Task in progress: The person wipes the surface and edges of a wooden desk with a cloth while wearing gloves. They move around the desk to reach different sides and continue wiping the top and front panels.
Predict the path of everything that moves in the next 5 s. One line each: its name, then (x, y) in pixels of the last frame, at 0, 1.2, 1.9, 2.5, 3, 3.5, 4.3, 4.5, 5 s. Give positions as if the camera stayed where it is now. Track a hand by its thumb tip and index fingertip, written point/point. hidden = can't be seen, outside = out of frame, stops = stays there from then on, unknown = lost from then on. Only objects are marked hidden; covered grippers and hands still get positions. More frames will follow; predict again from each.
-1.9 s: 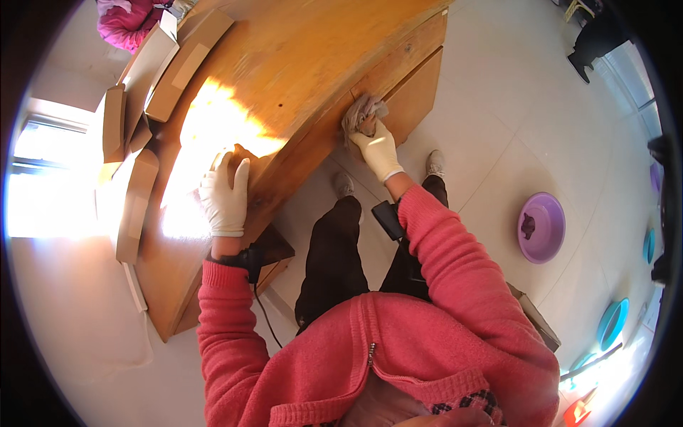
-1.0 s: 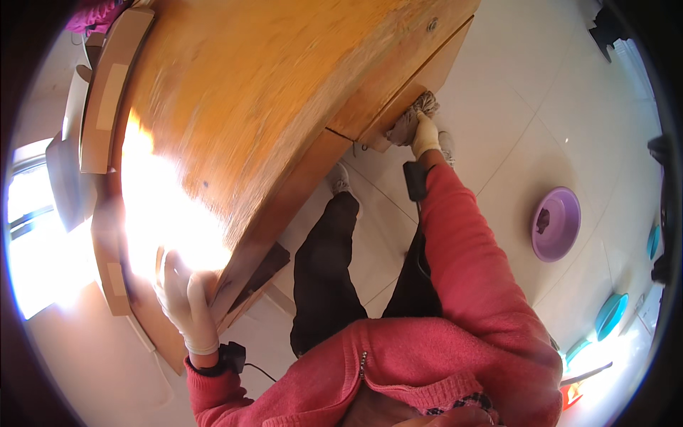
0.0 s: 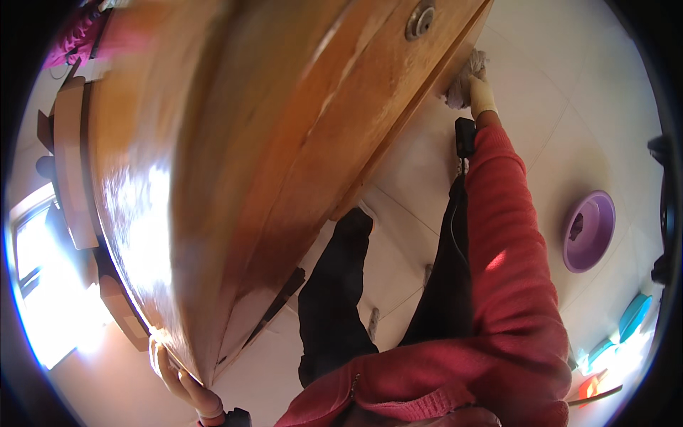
crumpled gray cloth: (464, 81) (427, 103) (420, 136) (403, 170) (375, 197) (396, 183) (400, 183) (385, 186) (403, 249)
left hand: (177, 373)/(159, 343) (181, 357)/(163, 333) (176, 368)/(158, 338) (178, 377)/(159, 341) (185, 352)/(165, 329) (189, 354)/(167, 331) (188, 343)/(167, 323) (188, 344)/(166, 324) (180, 341)/(161, 318)
right hand: (466, 74)/(469, 67) (405, 139)/(425, 107) (421, 132)/(424, 119) (400, 175)/(402, 173) (374, 194)/(380, 182) (399, 180)/(405, 173) (403, 183)/(412, 167) (379, 178)/(390, 163) (439, 260)/(426, 210)

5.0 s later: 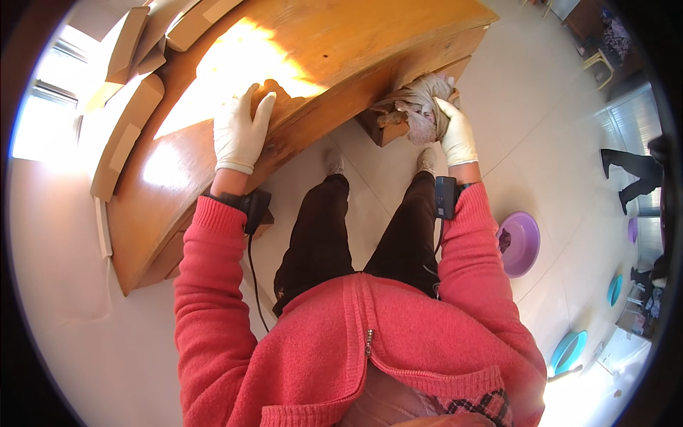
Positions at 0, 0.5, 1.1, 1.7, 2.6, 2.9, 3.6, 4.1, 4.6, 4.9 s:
crumpled gray cloth: (420, 106) (480, 117) (332, 47) (316, 36) (306, 47) (243, 114) (226, 118) (135, 236) (149, 192) (236, 117)
left hand: (271, 99)/(255, 87) (264, 89)/(254, 81) (253, 87)/(251, 81) (252, 85)/(248, 81) (240, 83)/(238, 76) (212, 99)/(194, 90) (257, 132)/(251, 120) (149, 244)/(139, 232) (170, 196)/(160, 191) (263, 138)/(257, 119)
right hand: (438, 98)/(431, 94) (510, 109)/(498, 98) (344, 38)/(365, 19) (295, 64)/(294, 46) (303, 75)/(301, 51) (231, 69)/(233, 53) (314, 55)/(314, 43) stops

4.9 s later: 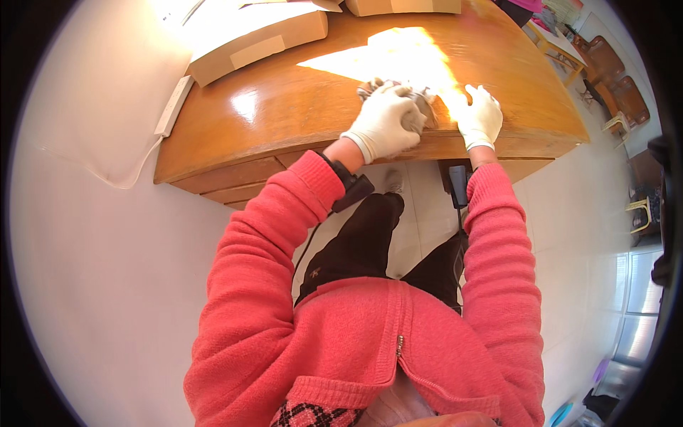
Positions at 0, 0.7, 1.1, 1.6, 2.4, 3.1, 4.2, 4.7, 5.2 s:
crumpled gray cloth: (401, 101) (266, 82) (431, 101) (242, 110) (428, 76) (389, 97) (419, 94) (410, 86) (516, 91)
left hand: (413, 132)/(417, 115) (283, 90)/(280, 76) (438, 123)/(430, 117) (242, 123)/(237, 119) (429, 93)/(424, 91) (391, 102)/(387, 103) (298, 104)/(282, 87) (299, 115)/(289, 104) (290, 116)/(286, 105)
right hand: (465, 98)/(471, 89) (463, 98)/(471, 89) (463, 96)/(470, 88) (463, 99)/(470, 89) (463, 97)/(469, 90) (464, 98)/(471, 92) (465, 89)/(476, 84) (391, 89)/(401, 73) (519, 104)/(525, 96)

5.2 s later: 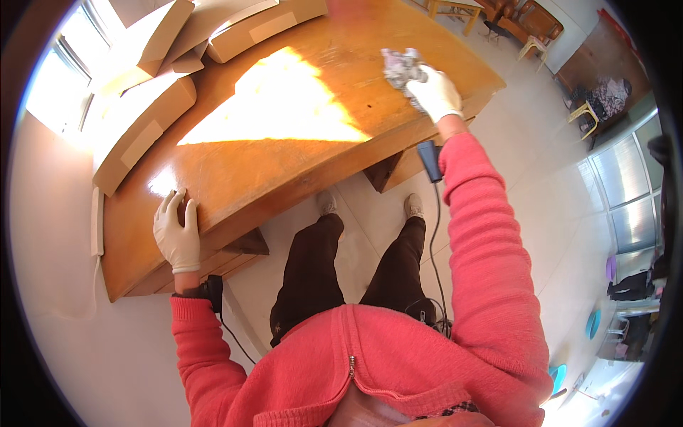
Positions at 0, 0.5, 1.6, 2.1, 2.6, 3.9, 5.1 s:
crumpled gray cloth: (404, 73) (474, 63) (233, 128) (354, 84) (406, 75) (318, 99) (284, 128)
left hand: (188, 203)/(181, 192) (191, 209)/(187, 195) (196, 203)/(182, 188) (157, 206)/(142, 195) (164, 207)/(149, 198) (165, 207)/(154, 202) (168, 208)/(156, 201)
right hand: (411, 85)/(417, 72) (470, 66)/(472, 65) (229, 145)/(222, 131) (369, 98)/(367, 85) (397, 80)/(404, 67) (303, 109)/(317, 101) (271, 133)/(270, 124)

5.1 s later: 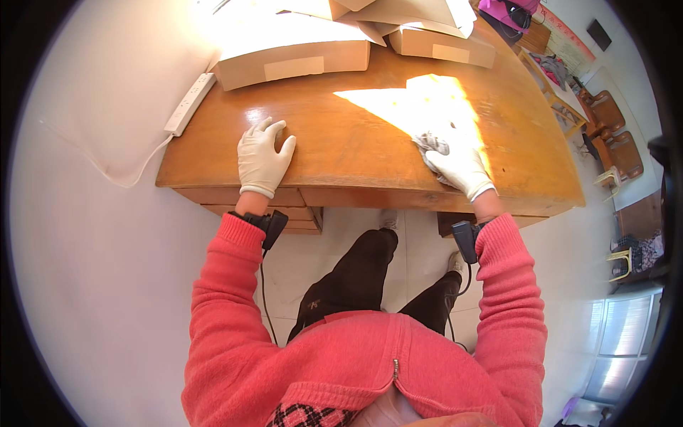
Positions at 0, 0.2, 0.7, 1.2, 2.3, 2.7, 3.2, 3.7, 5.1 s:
crumpled gray cloth: (438, 144) (418, 133) (388, 70) (387, 73) (473, 134) (448, 143) (338, 131) (346, 133) (241, 86)
left hand: (290, 139)/(279, 125) (291, 140)/(282, 124) (291, 143)/(283, 124) (286, 140)/(278, 124) (282, 132)/(275, 126) (284, 132)/(277, 124) (283, 132)/(277, 125) (285, 125)/(276, 115) (251, 102)/(238, 89)
right hand: (433, 142)/(433, 134) (410, 132)/(408, 136) (389, 85)/(393, 78) (395, 89)/(396, 80) (464, 140)/(476, 132) (435, 134)/(445, 129) (330, 133)/(343, 105) (450, 145)/(458, 142) (458, 148)/(463, 144)

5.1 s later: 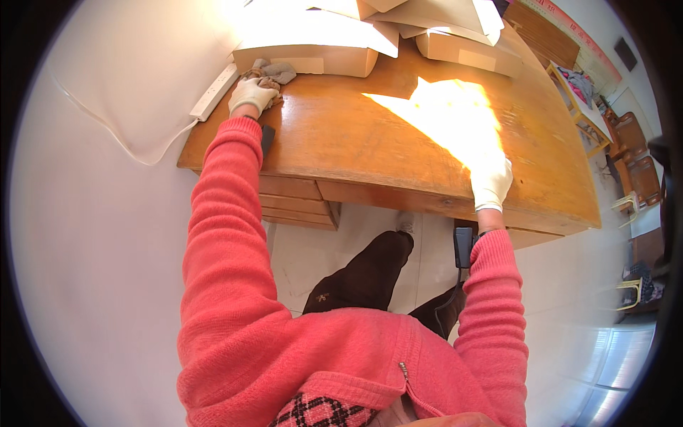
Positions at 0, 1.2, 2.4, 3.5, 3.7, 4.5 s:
crumpled gray cloth: (269, 78) (272, 119) (429, 145) (377, 129) (396, 142) (209, 131)
left hand: (278, 94)/(265, 81) (271, 136)/(266, 129) (423, 171)/(423, 160) (381, 160)/(378, 148) (397, 174)/(393, 160) (217, 145)/(204, 139)

